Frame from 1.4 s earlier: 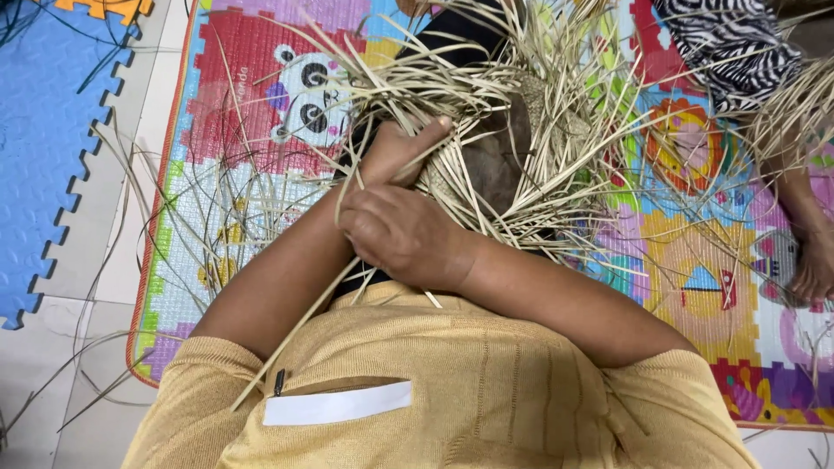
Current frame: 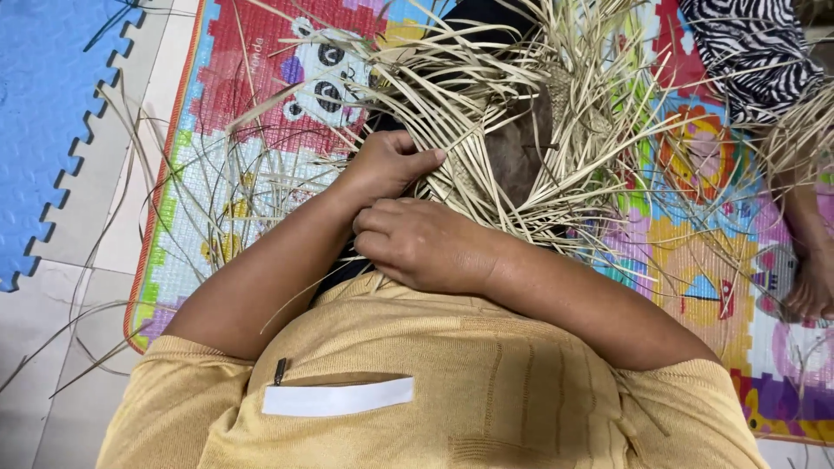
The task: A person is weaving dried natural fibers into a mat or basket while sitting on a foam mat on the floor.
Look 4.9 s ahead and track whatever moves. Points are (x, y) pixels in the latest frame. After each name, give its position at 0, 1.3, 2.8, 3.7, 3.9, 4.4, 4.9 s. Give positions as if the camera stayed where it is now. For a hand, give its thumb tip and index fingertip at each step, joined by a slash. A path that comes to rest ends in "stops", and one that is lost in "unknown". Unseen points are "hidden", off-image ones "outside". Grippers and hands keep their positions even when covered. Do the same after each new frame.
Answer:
partly woven straw basket: (502, 130) (493, 128) (490, 123) stops
left hand: (449, 157)/(423, 173) (419, 156)/(421, 157) (419, 166)/(425, 160) (420, 161)/(433, 160) (423, 158)/(430, 159) (428, 158)/(431, 164) (433, 158)/(435, 158)
right hand: (372, 252)/(359, 245) (491, 175)/(499, 137) (447, 151)/(431, 148) (439, 171)/(439, 165) (440, 172)/(440, 168) (431, 131)/(441, 127) (439, 139)/(438, 149)

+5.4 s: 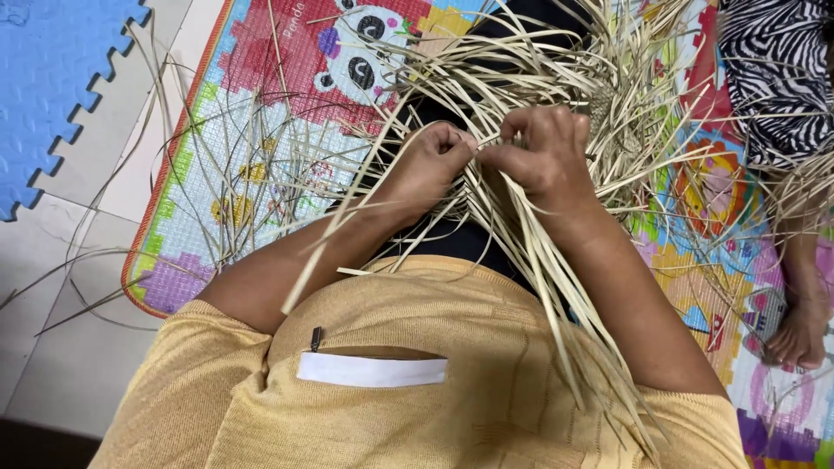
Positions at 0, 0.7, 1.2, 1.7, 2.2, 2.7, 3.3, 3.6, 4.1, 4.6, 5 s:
left hand: (471, 153)/(470, 159) (478, 151)/(476, 158) (476, 162)/(479, 146) (478, 153)/(483, 146) (486, 142)/(481, 154) (476, 147)/(470, 130) (475, 142)/(481, 142) (484, 151)/(485, 154) (494, 139)/(490, 142) (488, 136)/(484, 141) (488, 140)/(476, 132)
right hand: (479, 163)/(480, 153) (487, 153)/(489, 138) (478, 128)/(485, 138) (488, 134)/(488, 130) (504, 167)/(500, 155) (492, 125)/(495, 124) (490, 155)/(501, 160) (480, 132)/(487, 134) (497, 127)/(498, 120) (494, 150)/(500, 148) (496, 118)/(511, 125)

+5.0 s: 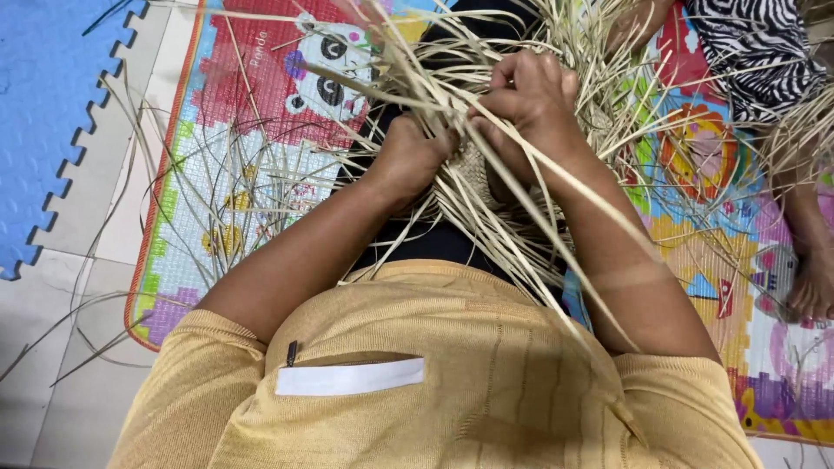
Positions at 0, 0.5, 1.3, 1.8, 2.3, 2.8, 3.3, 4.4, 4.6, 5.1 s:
partly woven straw basket: (511, 130) (507, 132) (512, 128) (508, 130) (509, 131) (518, 136) (516, 136) (523, 137) (525, 142) (526, 143)
left hand: (462, 137)/(452, 130) (460, 134)/(463, 132) (455, 136)/(454, 129) (459, 125)/(457, 130) (462, 144)/(460, 136) (468, 119)/(465, 125) (456, 116)/(461, 117) (458, 122)/(459, 125) (470, 112)/(470, 115) (469, 110)/(468, 112)
right hand: (466, 115)/(481, 119) (473, 131)/(476, 133) (468, 118)/(473, 120) (469, 139)/(475, 138) (458, 83)/(461, 99) (479, 111)/(480, 110) (470, 109)/(481, 107) unknown

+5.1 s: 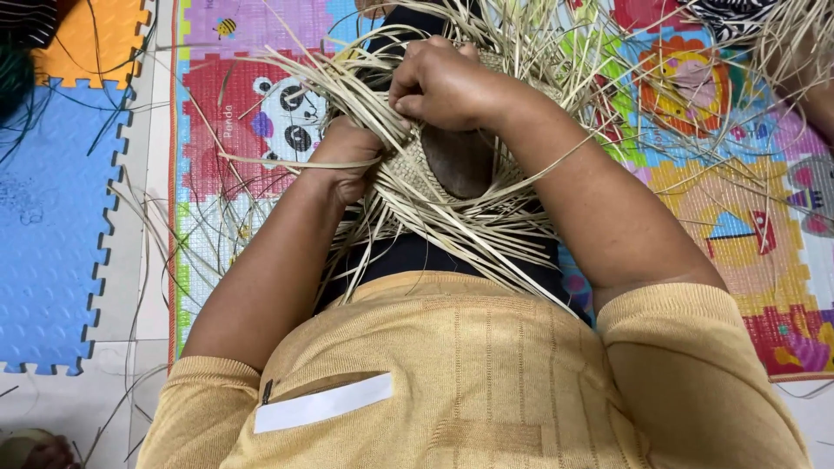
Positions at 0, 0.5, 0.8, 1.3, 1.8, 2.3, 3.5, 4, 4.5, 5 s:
left hand: (400, 126)/(403, 127) (397, 126)/(404, 131) (406, 132)/(405, 131) (406, 133)/(403, 138) (410, 125)/(410, 133) (417, 133)/(410, 151) (270, 48)/(251, 54) (368, 186)/(359, 180) (374, 166)/(370, 177) (384, 150)/(377, 173)
right hand: (399, 113)/(400, 111) (405, 110)/(413, 114) (407, 121)/(406, 117) (412, 100)/(417, 106) (420, 105)/(430, 108) (442, 192)/(444, 199) (488, 229)/(463, 242) (480, 227)/(476, 233) (537, 240)/(533, 247) (573, 232)/(568, 236)

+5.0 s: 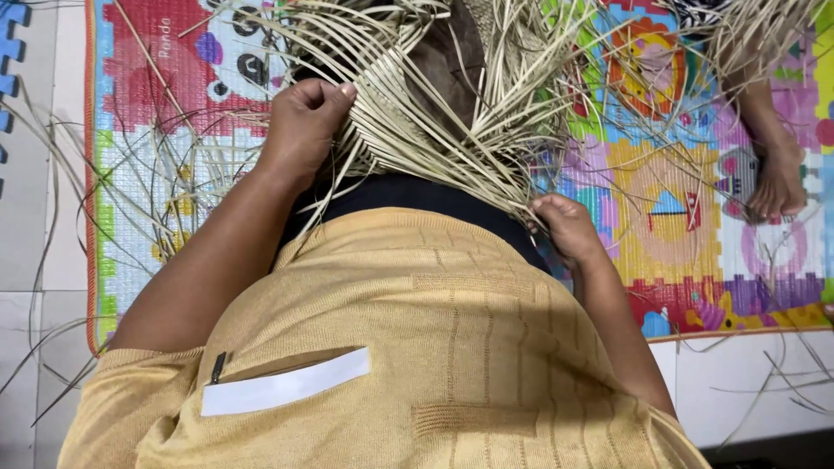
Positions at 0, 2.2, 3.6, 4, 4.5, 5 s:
single long dried fiber strip: hidden (551, 224) (664, 145) (544, 127) (518, 156) (488, 150)
right hand: (535, 206)/(530, 210) (564, 217)/(549, 214) (652, 129)/(643, 123) (574, 131)/(567, 124) (556, 145)/(543, 146) (490, 174)/(475, 164)

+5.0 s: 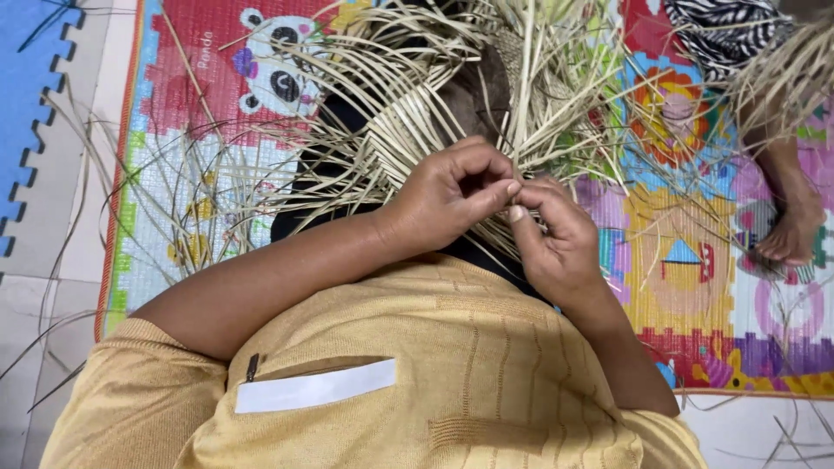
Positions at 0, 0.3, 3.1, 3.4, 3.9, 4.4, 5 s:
single long dried fiber strip: (516, 180) (498, 178) (690, 241) (591, 285) (589, 291) (506, 235) (423, 180)
left hand: (511, 188)/(511, 186) (494, 189)/(494, 193) outside/(61, 158) (444, 136)/(467, 127) (472, 192)/(475, 201) (394, 154)/(391, 153) (422, 188)/(405, 193)
right hand: (515, 203)/(502, 192) (505, 190)/(491, 195) (795, 204)/(788, 187) (616, 178)/(618, 160) (601, 184)/(593, 176) (689, 205)/(683, 211) (429, 183)/(420, 179)

